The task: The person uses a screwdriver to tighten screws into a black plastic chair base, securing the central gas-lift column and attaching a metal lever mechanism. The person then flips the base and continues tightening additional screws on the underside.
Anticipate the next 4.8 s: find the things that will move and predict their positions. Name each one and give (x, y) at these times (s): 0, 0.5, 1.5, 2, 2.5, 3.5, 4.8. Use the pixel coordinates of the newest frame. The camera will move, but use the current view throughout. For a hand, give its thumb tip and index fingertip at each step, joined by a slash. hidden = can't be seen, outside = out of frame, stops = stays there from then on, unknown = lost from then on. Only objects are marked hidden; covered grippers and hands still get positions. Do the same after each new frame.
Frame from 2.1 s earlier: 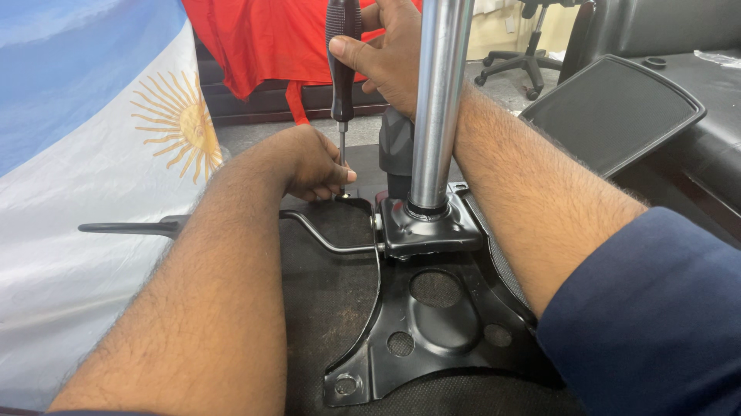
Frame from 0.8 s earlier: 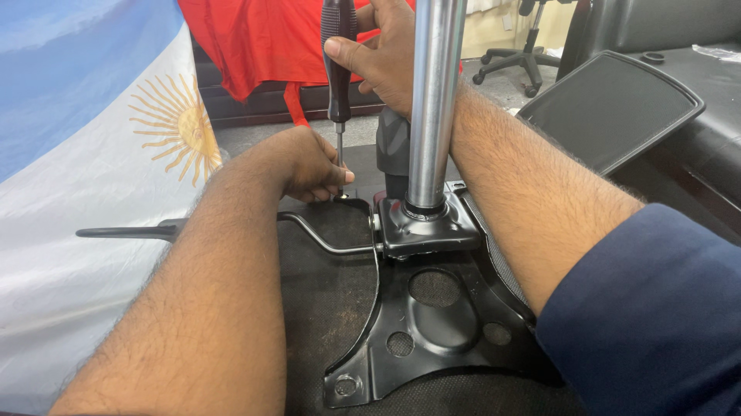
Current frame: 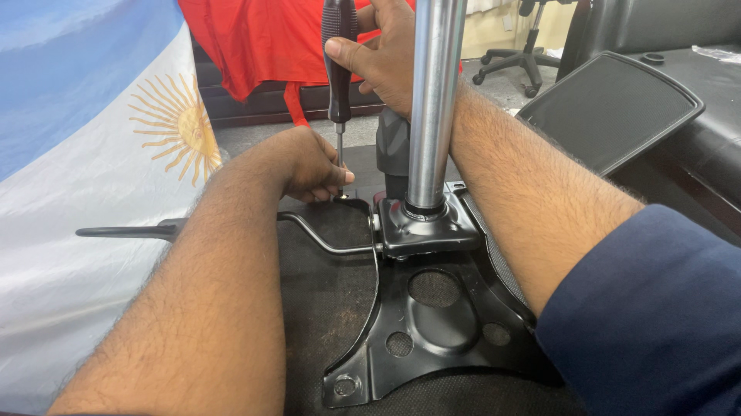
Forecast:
left hand: (351, 178)/(337, 187) (352, 179)/(338, 188) (347, 194)/(350, 184) (342, 195)/(345, 188) (341, 194)/(345, 186) (355, 98)/(368, 87) (353, 117)/(347, 90)
right hand: (334, 39)/(354, 7) (335, 41)/(355, 11) (342, 45)/outside (343, 46)/(353, 2) (331, 59)/(352, 25) (350, 42)/(353, 8) (342, 40)/(345, 12)

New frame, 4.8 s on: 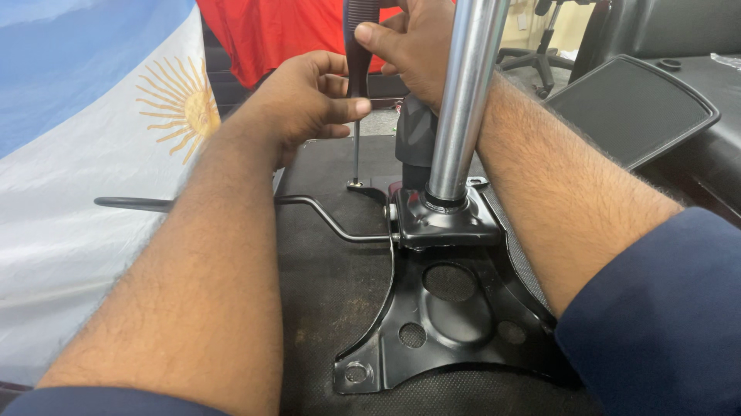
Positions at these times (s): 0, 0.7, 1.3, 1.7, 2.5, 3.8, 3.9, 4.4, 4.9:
left hand: (368, 106)/(363, 78) (353, 130)/(367, 100) (360, 136)/(352, 128) (360, 136)/(348, 128) (359, 138)/(363, 116) (354, 88)/(368, 58) (356, 89)/(360, 62) (360, 102)/(374, 80) (350, 135)/(353, 113)
right hand: (361, 25)/outside (363, 26)/(363, 0) (345, 34)/(363, 33) (350, 32)/outside (349, 29)/outside (351, 31)/(368, 10) (354, 36)/(379, 23) (357, 27)/outside (367, 32)/(383, 14)

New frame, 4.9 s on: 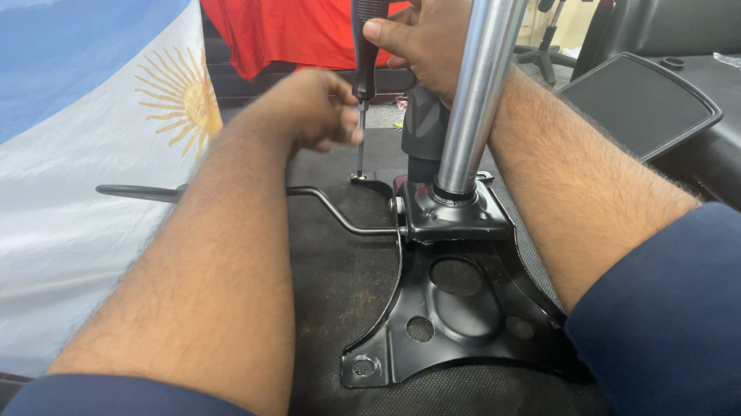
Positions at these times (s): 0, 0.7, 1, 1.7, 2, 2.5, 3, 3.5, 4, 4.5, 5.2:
left hand: (354, 129)/(357, 107) (344, 175)/(357, 167) (343, 172)/(356, 167) (353, 108)/(374, 84) (358, 118)/(375, 99) (349, 170)/(350, 165) (344, 174)/(357, 175) (349, 177)/(349, 175) (357, 174)/(343, 176) stops
right hand: (373, 24)/(389, 6) (365, 21)/(376, 11) (361, 19)/(368, 17) (367, 10)/(369, 13) (368, 10)/(369, 17) (369, 16)/(388, 30) (359, 13)/outside (360, 25)/outside (363, 25)/outside (361, 29)/(378, 16) (360, 16)/outside

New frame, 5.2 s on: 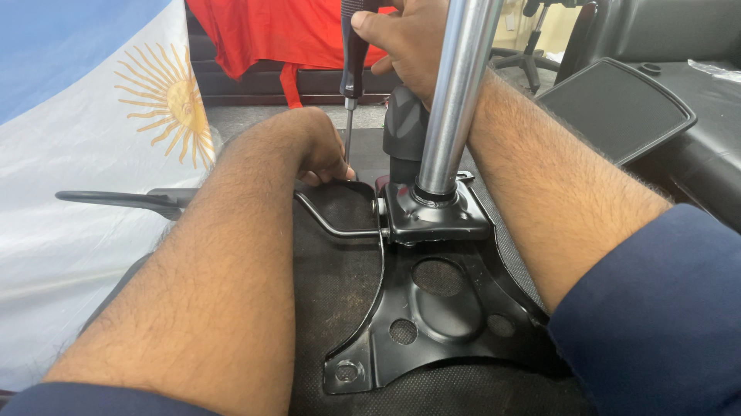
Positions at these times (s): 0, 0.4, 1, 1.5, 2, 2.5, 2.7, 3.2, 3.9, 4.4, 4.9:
black-handled screwdriver: (352, 73) (355, 70) (357, 69) (354, 73) (357, 71) (357, 72) (357, 73) (360, 71) (377, 61) stops
left hand: (351, 176)/(333, 173) (332, 169)/(343, 173) (334, 173)/(341, 177) (329, 174)/(342, 172) (336, 166)/(343, 159) (336, 164)/(344, 165) (337, 156)/(346, 162) (332, 170)/(344, 172) (329, 180)/(321, 181) (347, 181)/(340, 159) (344, 169)/(341, 156)
right hand: (354, 18)/(355, 0) (358, 15)/(374, 7) (367, 10)/(363, 16) (364, 15)/(374, 11) (367, 12)/outside (360, 7)/(360, 10) (365, 7)/(358, 8) (366, 7)/(365, 3) outside outside outside

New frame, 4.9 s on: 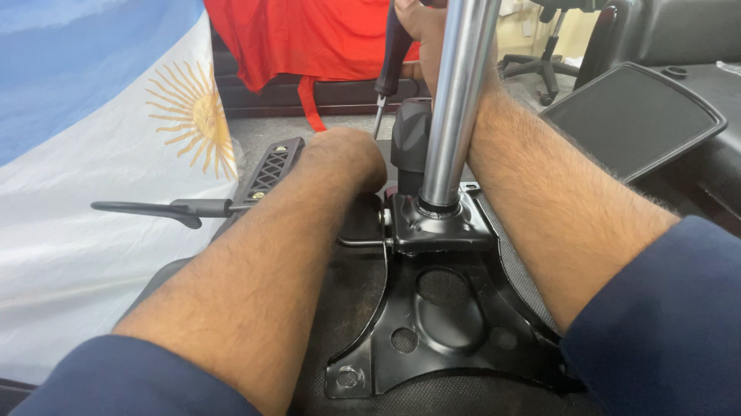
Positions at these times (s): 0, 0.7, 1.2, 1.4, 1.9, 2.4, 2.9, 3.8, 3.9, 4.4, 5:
black-handled screwdriver: (390, 72) (385, 85) (395, 72) (405, 66) (430, 62) (546, 85) (536, 91) (634, 91) (658, 119) (692, 236) outside
black chair mechanism plate with gas-lift column and lever: (441, 222) (441, 222) (441, 222) (441, 222) (441, 222) (441, 222) (441, 222) (453, 210) (459, 207) (426, 198) (426, 198)
small metal screw: hidden hidden hidden (357, 183) (386, 96) hidden hidden (559, 133) (583, 156) (629, 246) outside
left hand: (363, 175)/(360, 162) (365, 176)/(361, 167) (369, 168)/(363, 162) (357, 164)/(353, 173) (375, 83)/(383, 87) (463, 66)/(472, 54) (462, 60)/(462, 53) outside/(487, 18) (478, 15)/(475, 26) (487, 203)/(436, 81) (636, 373)/(653, 314)
right hand: outside (389, 5)/(383, 10) (400, 9)/(395, 17) (407, 3)/(406, 12) (430, 4)/(436, 17) (479, 50)/(497, 58) (464, 57)/(468, 53) (569, 142)/(572, 115) (594, 165)/(592, 140) (640, 264)/(632, 232) outside

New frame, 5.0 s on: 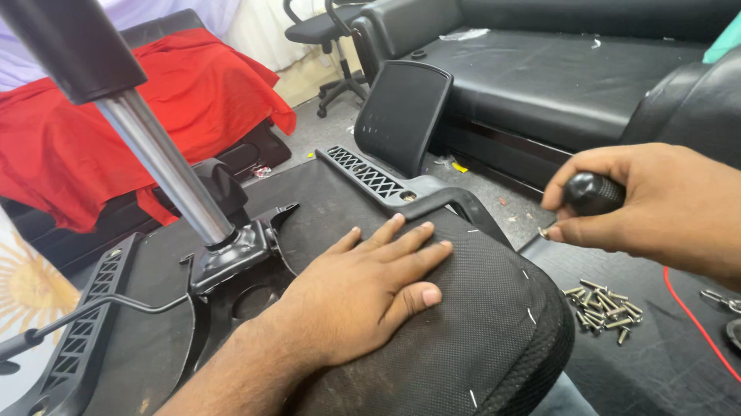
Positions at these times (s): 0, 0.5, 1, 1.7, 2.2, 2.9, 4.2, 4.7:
black-handled screwdriver: (594, 194) (607, 267) (580, 300) (599, 269) (445, 141) (331, 203) (387, 194) (400, 172)
black chair mechanism plate with gas-lift column and lever: (232, 257) (232, 257) (232, 257) (232, 257) (232, 257) (257, 258) (306, 177) (292, 178)
left hand: (433, 296)/(439, 244) (480, 329)/(480, 260) (483, 351)/(479, 262) (464, 306)/(460, 259) (372, 253)/(381, 248) (252, 294)/(216, 305) (213, 153)/(239, 197) (199, 167)/(233, 205)
right hand: (551, 240)/(562, 219) (595, 308)/(601, 287) (597, 331)/(581, 310) (611, 297)/(604, 273) (399, 167)/(396, 143) (234, 224)/(234, 205) (284, 148)/(280, 158) (299, 121)/(302, 145)

